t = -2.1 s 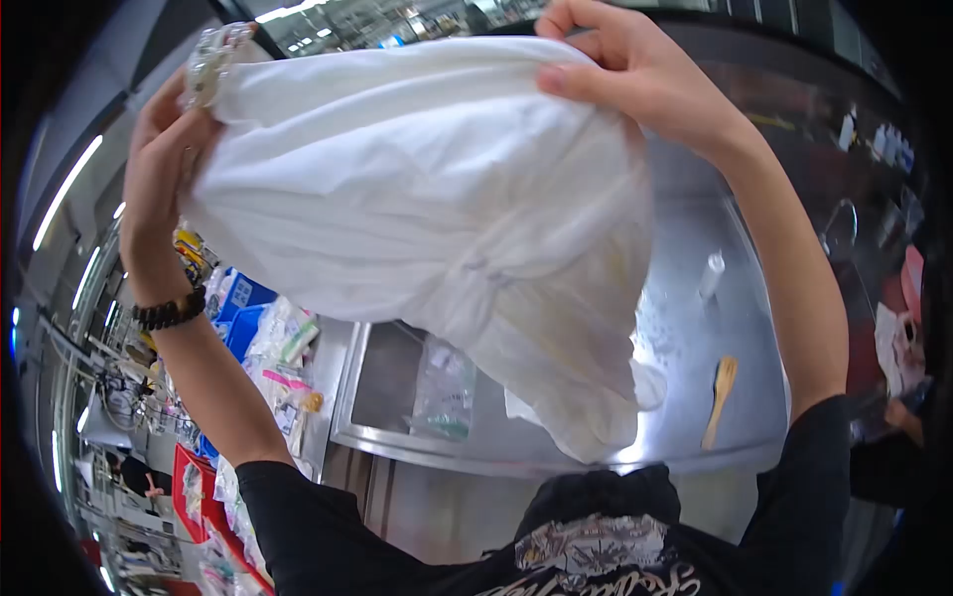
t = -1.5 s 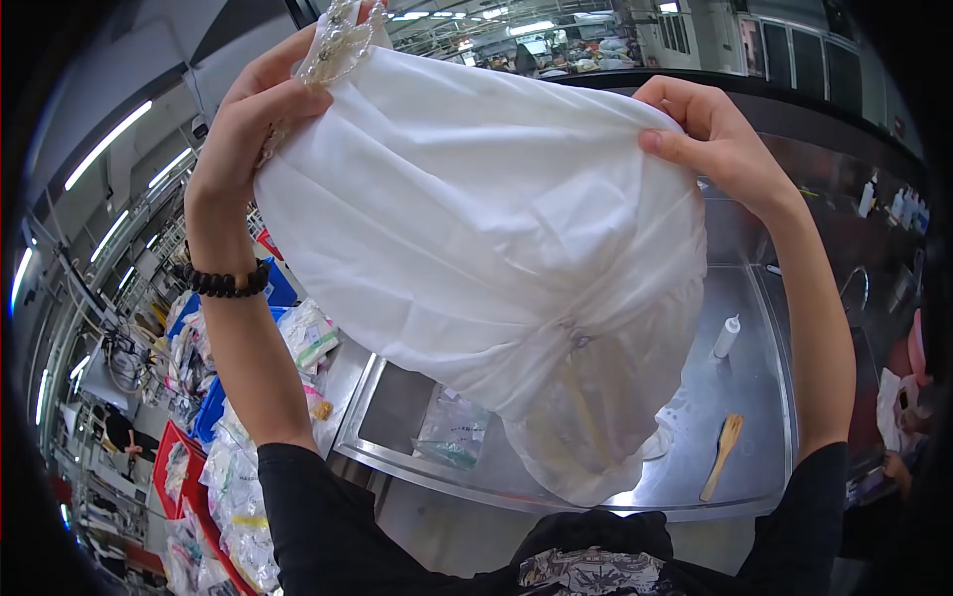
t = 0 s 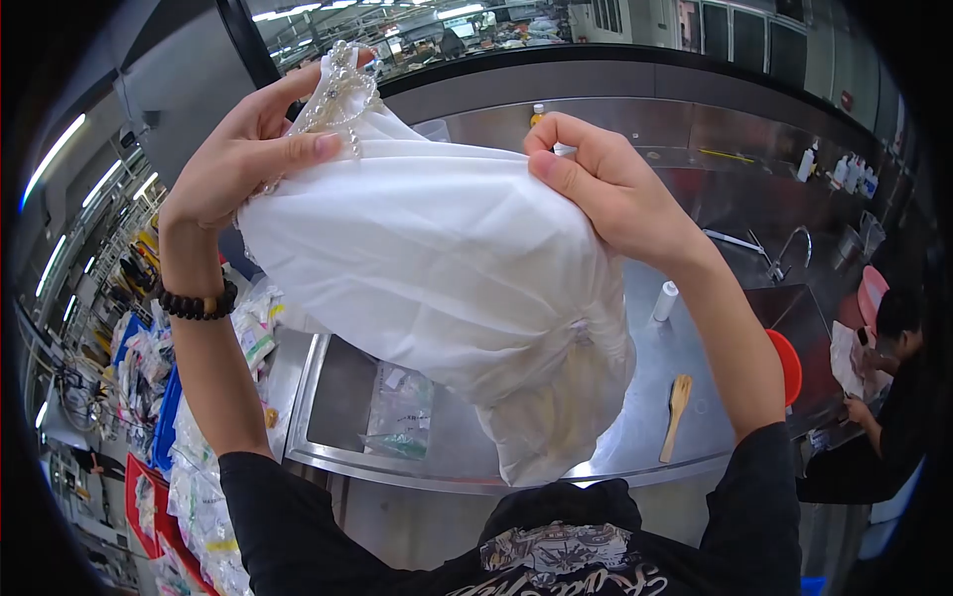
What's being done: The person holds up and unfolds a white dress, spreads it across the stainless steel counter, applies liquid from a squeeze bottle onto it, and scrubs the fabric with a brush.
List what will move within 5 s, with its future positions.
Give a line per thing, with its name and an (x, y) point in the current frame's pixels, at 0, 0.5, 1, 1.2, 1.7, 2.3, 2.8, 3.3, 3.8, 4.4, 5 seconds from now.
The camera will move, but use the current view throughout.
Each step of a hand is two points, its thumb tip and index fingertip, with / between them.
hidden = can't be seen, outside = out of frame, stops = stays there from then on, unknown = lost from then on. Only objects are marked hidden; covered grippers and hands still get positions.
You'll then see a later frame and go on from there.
white dress with beaded neckline: (476, 298) (492, 346) (537, 357) (517, 357) (532, 347) (533, 298) (546, 294) (536, 296) (573, 227) (526, 217) (556, 319)
left hand: (330, 161)/(341, 77) (492, 247)/(504, 147) (509, 339)/(511, 331) (399, 240)/(418, 266) (490, 279)/(498, 278) (427, 81)/(450, 84) (432, 88)/(454, 74) (527, 57)/outside (404, 247)/(405, 222) (283, 165)/(287, 154) (325, 364)/(335, 360)
right hand: (530, 162)/(529, 181) (521, 223)/(516, 213) (559, 236)/(555, 222) (581, 222)/(579, 211) (609, 192)/(620, 198) (675, 22)/(682, 46) (664, 26)/(659, 42) (476, 6)/outside unknown

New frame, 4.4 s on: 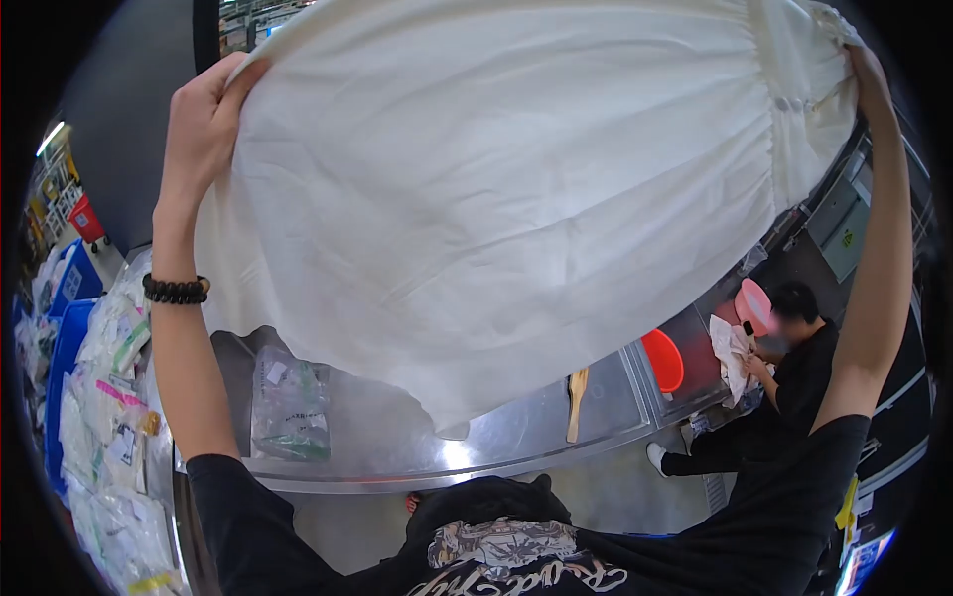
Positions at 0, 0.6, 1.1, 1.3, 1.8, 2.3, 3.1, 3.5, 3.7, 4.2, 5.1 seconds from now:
white dress with beaded neckline: (514, 194) (546, 305) (470, 429) (445, 447) (465, 440) (441, 437) (437, 453) (432, 456) (435, 455) (438, 457) (444, 460)
left hand: (262, 80)/(264, 72) (229, 351)/(236, 347) (321, 357)/(314, 344) (418, 408)/(416, 389) (438, 407)/(426, 380) (426, 401)/(417, 370) (444, 444)/(435, 411) (448, 446)/(436, 418) (451, 409)/(437, 383) (463, 376)/(453, 351) (487, 399)/(484, 382)
right hand: (827, 39)/(828, 39) (804, 91)/(790, 81) (624, 336)/(646, 288) (540, 372)/(525, 342) (623, 354)/(639, 312) (563, 420)/(555, 402) (578, 380)/(591, 366) (574, 365)/(581, 359) (581, 367)/(587, 363) (591, 341)/(589, 333) (495, 370)/(488, 335)

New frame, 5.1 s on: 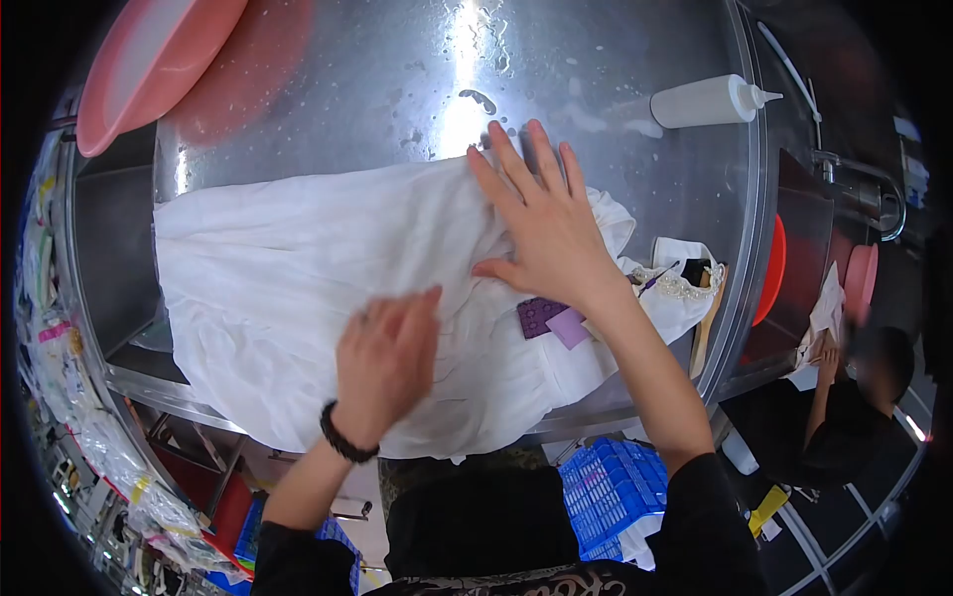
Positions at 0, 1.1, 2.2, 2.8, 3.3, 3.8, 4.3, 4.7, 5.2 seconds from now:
wooden scrub brush: (707, 320) (718, 307) hidden (148, 101) (435, 241) (492, 201) (528, 176) (438, 222) (414, 226)
left hand: (431, 338)/(432, 294) (463, 267)/(485, 210) (386, 284)/(404, 233) (372, 269)/(380, 225) (375, 262)/(394, 239) (374, 261)/(392, 236) (375, 270)/(387, 241) (385, 270)/(392, 235) unknown
right hand: (478, 244)/(476, 149) (710, 352)/(732, 312) (149, 25)/(158, 1) (193, 192)/(166, 124) (506, 293)/(497, 233) (524, 275)/(518, 209) (520, 263)/(522, 196) (516, 248)/(520, 182) (507, 255)/(510, 186)

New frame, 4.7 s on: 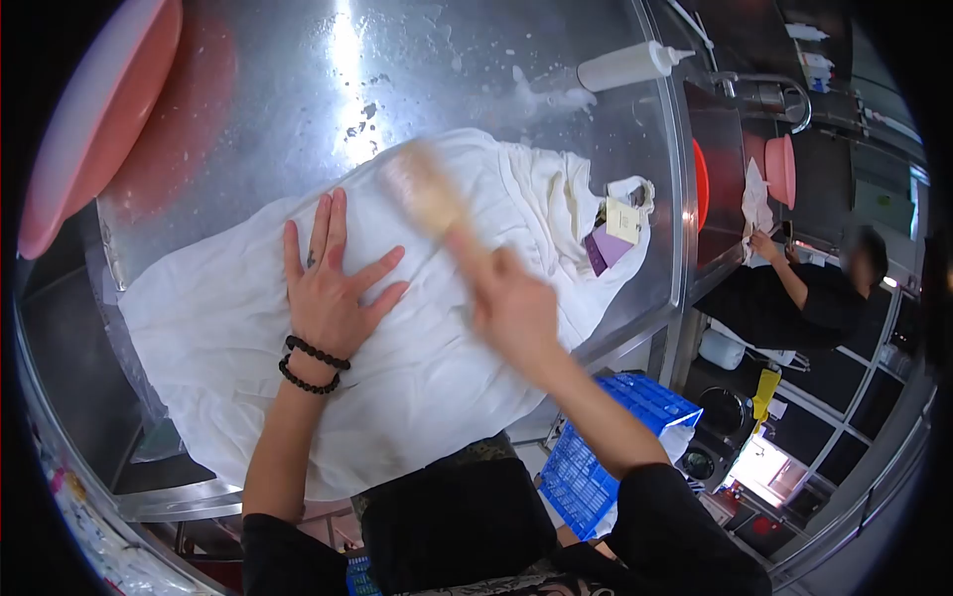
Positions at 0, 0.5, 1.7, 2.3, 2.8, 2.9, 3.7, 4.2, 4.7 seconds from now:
wooden scrub brush: (444, 216) (426, 224) (561, 72) (524, 89) (458, 179) (474, 167) (573, 70) stops
white squeeze bottle: (628, 66) (628, 66) (628, 66) (628, 66) (628, 66) (628, 66) (628, 66) (588, 138) (490, 263)
right hand: (510, 221)/(503, 165) (505, 229)/(496, 170) (564, 141)/(557, 95) (549, 178)/(533, 123) (520, 241)/(500, 185) (529, 231)/(512, 173) (615, 79)/(638, 74) (553, 162)/(563, 127) (460, 251)/(483, 251)

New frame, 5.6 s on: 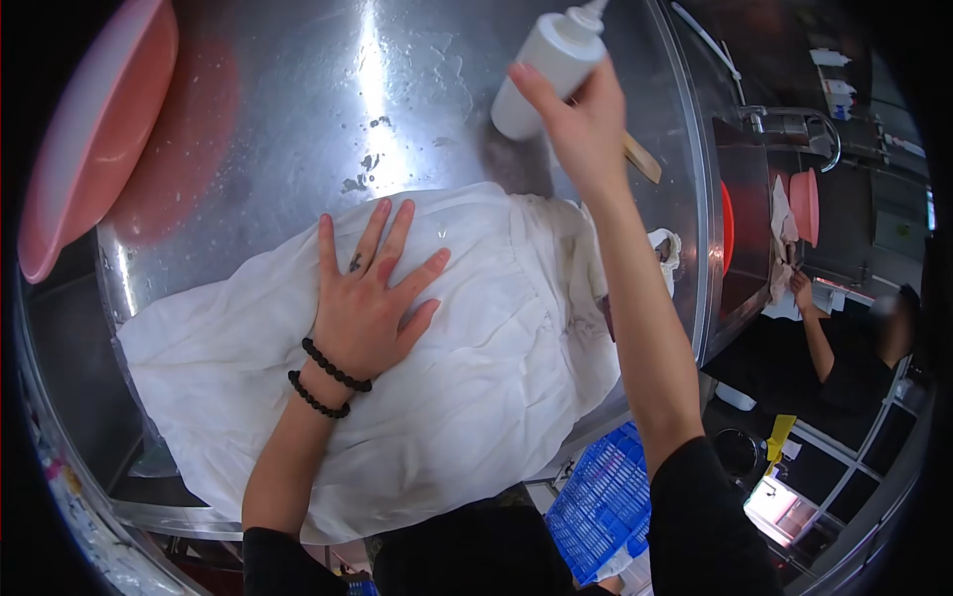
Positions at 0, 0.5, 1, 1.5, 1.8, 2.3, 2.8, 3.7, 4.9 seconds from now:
wooden scrub brush: (633, 152) (594, 108) (472, 268) (469, 264) (494, 255) (466, 272) (415, 297) (449, 270) (468, 271)
white squeeze bottle: (548, 72) (524, 43) stops
left hand: (426, 302)/(445, 255) (423, 304)/(441, 256) (408, 316)/(424, 268) (401, 329)/(415, 284) (384, 333)/(397, 299) (380, 335)/(392, 302) (363, 327)/(373, 312) (354, 305)/(324, 251) unknown
right hand: (510, 83)/(549, 47) (613, 144)/(615, 91) (506, 322)/(488, 274) (491, 320)/(474, 272) (491, 317)/(488, 276) (455, 324)/(434, 281) (447, 340)/(423, 301) (449, 327)/(437, 279) (484, 321)/(481, 274)

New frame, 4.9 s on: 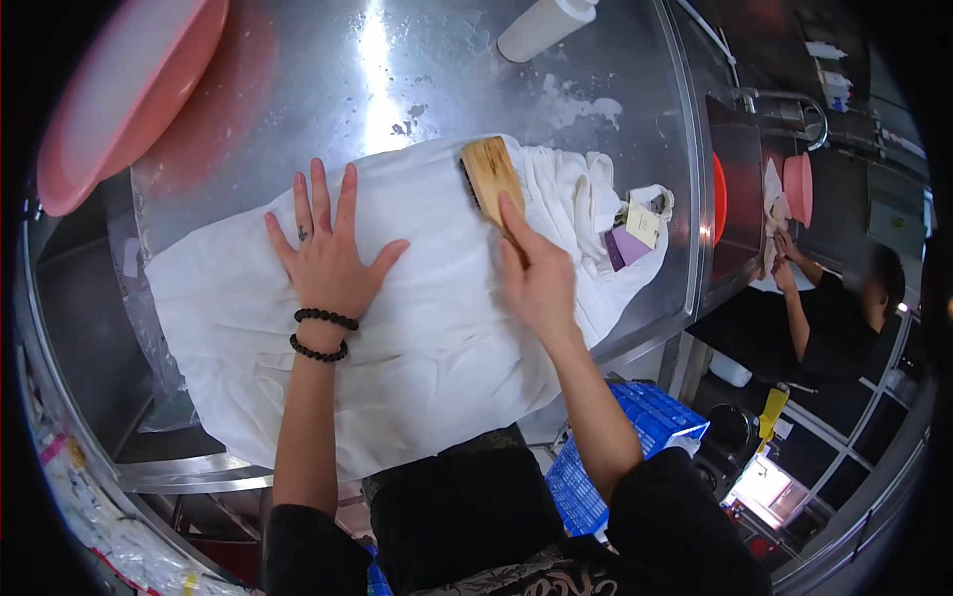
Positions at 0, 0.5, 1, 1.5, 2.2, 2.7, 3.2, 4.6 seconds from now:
wooden scrub brush: (499, 197) (512, 202) (477, 229) (471, 269) (174, 19) (229, 180) (458, 252) (539, 233)
right hand: (508, 244)/(508, 201) (492, 269)/(480, 228) (498, 274)/(481, 238) (480, 309)/(460, 273) (195, 39)/(205, 10) (302, 255)/(250, 213) (495, 316)/(483, 283) (514, 302)/(517, 268)

